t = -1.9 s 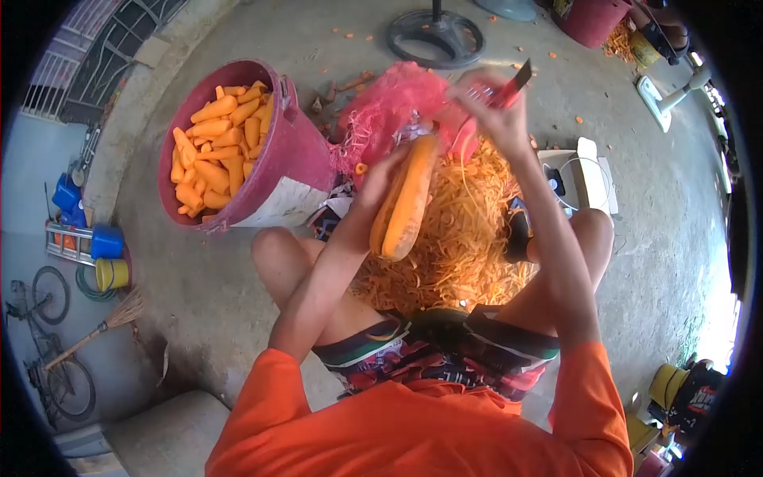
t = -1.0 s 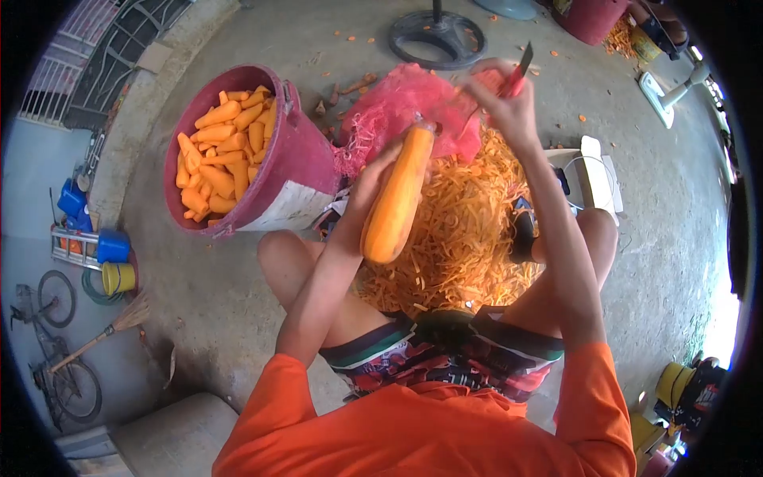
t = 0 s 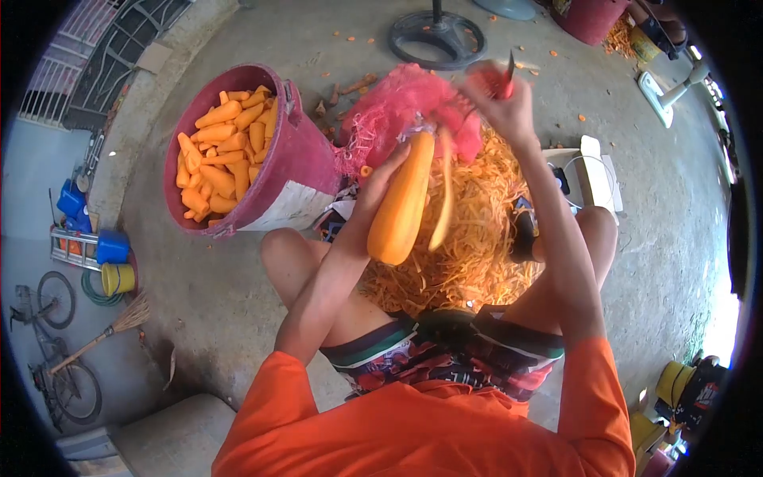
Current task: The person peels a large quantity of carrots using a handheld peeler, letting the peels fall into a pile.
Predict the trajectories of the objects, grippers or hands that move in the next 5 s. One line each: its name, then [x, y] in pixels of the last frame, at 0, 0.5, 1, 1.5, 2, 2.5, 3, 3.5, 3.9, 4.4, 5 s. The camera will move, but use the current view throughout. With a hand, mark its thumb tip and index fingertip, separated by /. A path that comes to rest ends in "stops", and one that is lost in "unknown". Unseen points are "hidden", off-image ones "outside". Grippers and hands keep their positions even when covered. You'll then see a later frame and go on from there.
large split carrot: [402, 199] [408, 193] [421, 194] [413, 147] [412, 138] [384, 151] [408, 147] [419, 191] [393, 171] [381, 171] [383, 166]
orange plastic peeler with grater handle: [479, 86] [410, 195] [501, 91] [480, 110] hidden hidden hidden [451, 104] [379, 105] [366, 102] [364, 98]
red-handled knife: [508, 79] [447, 178] [526, 74] [493, 101] [445, 140] [480, 117] [446, 130] [436, 123] [424, 115] [404, 128] [406, 125]
left hand: [399, 152]/[427, 152] [405, 145]/[428, 142] [431, 207]/[432, 191] [425, 150]/[420, 129] [433, 157]/[412, 125] [388, 154]/[387, 129] [420, 174]/[405, 139] [404, 145]/[429, 148] [368, 119]/[401, 118] [349, 122]/[381, 121] [346, 122]/[384, 122]
right hand: [446, 102]/[451, 94] [437, 109]/[443, 94] [486, 84]/[497, 75] [467, 112]/[474, 100] [442, 152]/[448, 140] [467, 132]/[480, 128] [449, 147]/[455, 137] [483, 67]/[462, 96] [431, 109]/[440, 103] [403, 168]/[415, 130] [407, 194]/[417, 123]

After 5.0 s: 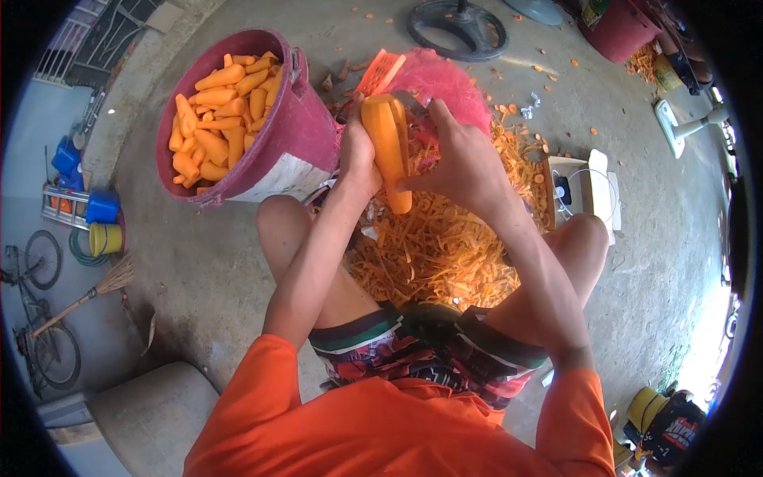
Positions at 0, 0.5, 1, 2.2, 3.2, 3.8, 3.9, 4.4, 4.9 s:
large split carrot: [389, 150] [386, 151] [381, 152] [396, 134] [376, 125] [370, 120] [368, 120] [360, 123] [402, 149]
orange plastic peeler with grater handle: [378, 75] [374, 75] [370, 79] [374, 93] [346, 99] [338, 91] [332, 93] [362, 96] [392, 100]
red-handled knife: [420, 110] [414, 112] [408, 129] [421, 123] [408, 141] [408, 160] [409, 161] [406, 166] [480, 157]
left hand: [355, 98]/[396, 103] [350, 95]/[392, 100] [346, 100]/[387, 104] [368, 108]/[412, 112] [357, 96]/[387, 100] [353, 91]/[383, 101] [349, 93]/[380, 100] [335, 100]/[362, 103] [368, 99]/[400, 115]
right hand: [411, 184]/[432, 110] [408, 183]/[427, 118] [397, 191]/[426, 140] [414, 191]/[434, 137] [388, 194]/[428, 148] [395, 185]/[427, 173] [395, 185]/[424, 175] [393, 181]/[419, 181] [483, 162]/[481, 151]

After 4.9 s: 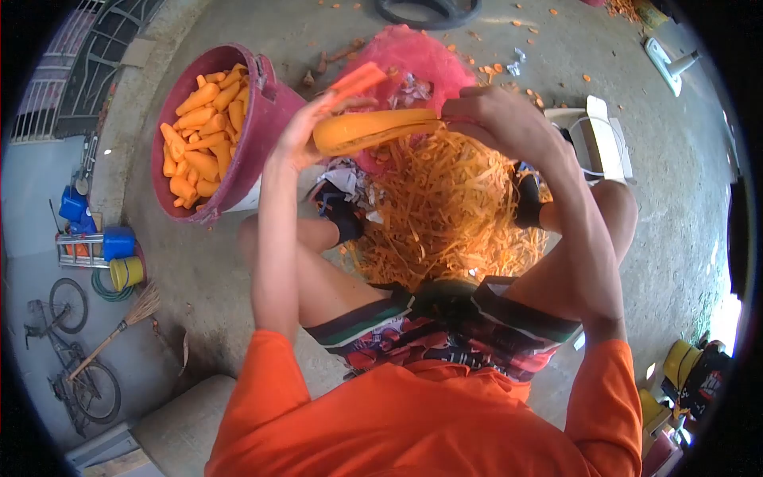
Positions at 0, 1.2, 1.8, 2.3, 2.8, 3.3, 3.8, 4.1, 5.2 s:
large split carrot: [374, 129] [394, 110] [395, 108] [387, 113] [378, 110] [374, 110] [370, 112] [375, 113] [369, 106]
orange plastic peeler with grater handle: [354, 82] [362, 66] [359, 59] [356, 62] [346, 66] [339, 71] [331, 71] [342, 70] [336, 66]
red-handled knife: [451, 119] [424, 68] [418, 63] [413, 85] [403, 112] [399, 124] [398, 136] [401, 140] [395, 148]
left hand: [329, 88]/[366, 95] [363, 81]/[402, 75] [362, 81]/[394, 72] [357, 82]/[394, 83] [347, 79]/[387, 83] [344, 81]/[378, 80] [340, 81]/[375, 86] [347, 81]/[380, 87] [340, 76]/[372, 85]
right hand: [454, 124]/[451, 113] [402, 141]/[437, 79] [399, 143]/[429, 73] [392, 152]/[422, 85] [382, 159]/[417, 114] [384, 170]/[414, 124] [379, 178]/[412, 142] [381, 184]/[413, 145] [377, 178]/[406, 151]

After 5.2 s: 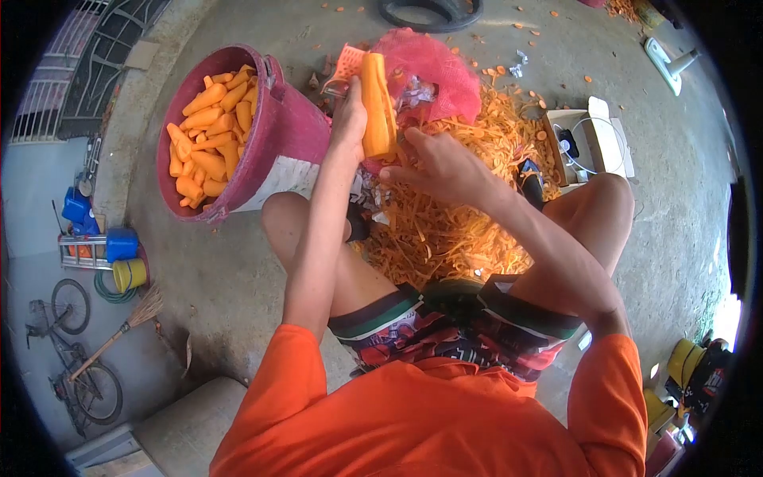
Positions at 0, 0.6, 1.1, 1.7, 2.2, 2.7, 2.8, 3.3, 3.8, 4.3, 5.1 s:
large split carrot: [378, 106] [367, 109] [352, 91] [333, 86] [338, 89] [333, 88] [332, 88] [329, 88] [330, 87] [332, 86] [337, 95]
orange plastic peeler with grater handle: [346, 67] [324, 95] [301, 83] [285, 77] [293, 84] hidden hidden hidden hidden hidden hidden
red-handled knife: [405, 147] [413, 156] [404, 141] [456, 92] [388, 121] [387, 121] [386, 119] [387, 121] [389, 120] [391, 117] [398, 118]
left hand: [350, 76]/[381, 85] [335, 91]/[364, 86] [321, 81]/[347, 72] [297, 72]/[333, 69] [310, 74]/[332, 73] [305, 75]/[327, 73] [303, 75]/[325, 73] [301, 75]/[324, 73] [302, 75]/[326, 72] [302, 75]/[327, 72] [298, 81]/[330, 78]
right hand: [388, 176]/[416, 149] [394, 187]/[413, 142] [402, 165]/[400, 127] [453, 122]/[462, 108] [399, 139]/[417, 133] [400, 136]/[417, 134] [400, 137]/[417, 134] [404, 134]/[417, 133] [403, 133]/[417, 131] [403, 129]/[418, 129] [407, 128]/[426, 133]

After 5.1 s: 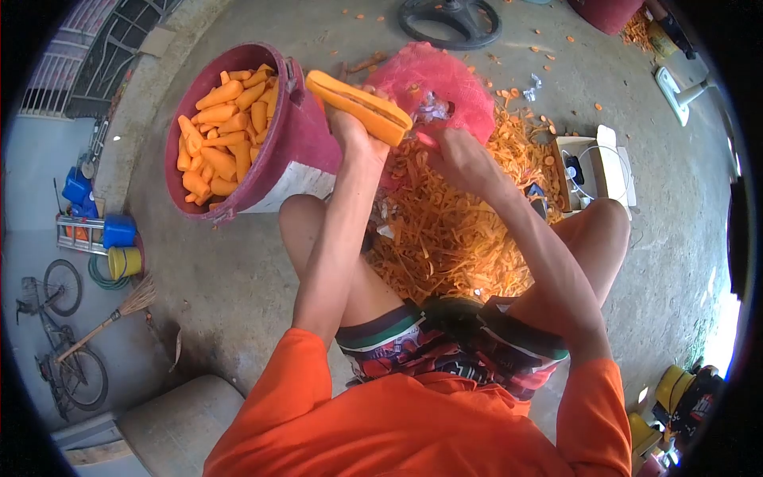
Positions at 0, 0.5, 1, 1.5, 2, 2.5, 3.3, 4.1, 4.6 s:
large split carrot: [360, 107] [356, 99] [393, 112] [409, 115] [417, 117] [418, 115] [393, 112] [379, 120] [390, 99]
orange plastic peeler with grater handle: hidden [303, 73] [358, 69] [375, 63] [386, 61] [385, 60] [356, 67] [339, 106] [345, 55]
red-handled knife: [418, 137] [438, 133] [462, 112] [466, 84] [453, 82] [451, 83] [419, 153] [418, 164] [459, 95]
left hand: [322, 88]/[355, 90] [313, 80]/[356, 82] [356, 79]/[399, 93] [374, 79]/[419, 102] [386, 81]/[416, 94] [387, 80]/[421, 97] [358, 82]/[396, 99] [352, 98]/[380, 102] [361, 71]/[393, 84]
right hand: [427, 148]/[444, 154] [440, 143]/[452, 143] [458, 118]/[470, 113] [448, 118]/[470, 95] [434, 139]/[461, 90] [432, 140]/[460, 93] [403, 173]/[432, 153] [404, 180]/[429, 167] [458, 129]/[462, 113]

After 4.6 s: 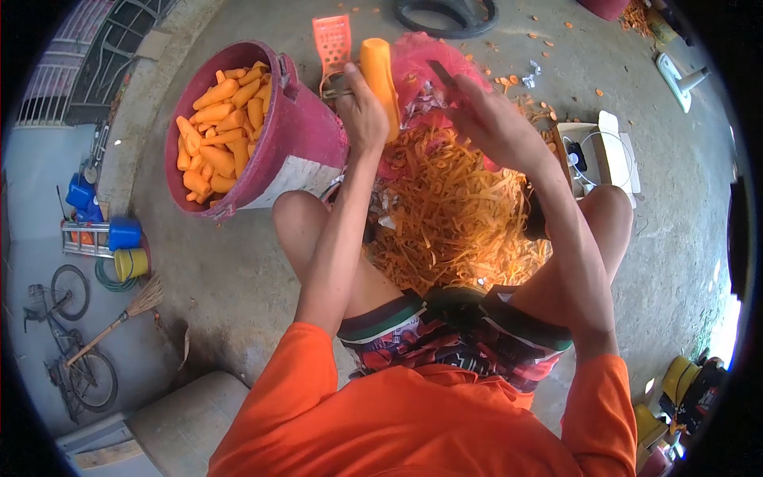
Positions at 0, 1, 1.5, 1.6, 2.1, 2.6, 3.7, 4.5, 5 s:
large split carrot: [380, 89] [365, 85] [342, 86] [343, 86] [347, 86] [349, 87] [322, 99] [316, 108] [309, 110]
orange plastic peeler with grater handle: [333, 48] [302, 56] [273, 62] [271, 61] [276, 61] [279, 60] [239, 78] [229, 87] [236, 93]
red-handled knife: [449, 81] [403, 114] [408, 128] [404, 126] [394, 120] [389, 115] [384, 135] [382, 133] [390, 130]
left hand: [349, 63]/[383, 74] [311, 84]/[354, 71] [290, 85]/[337, 70] [290, 85]/[339, 71] [298, 82]/[342, 71] [294, 87]/[343, 72] [264, 110]/[322, 80] [261, 117]/[314, 90] [254, 104]/[293, 94]
right hand: [449, 115]/[453, 99] [404, 127]/[409, 120] [408, 142]/[415, 138] [403, 139]/[408, 134] [396, 137]/[398, 120] [393, 139]/[394, 115] [384, 149]/[388, 140] [393, 152]/[391, 136] [393, 144]/[403, 138]

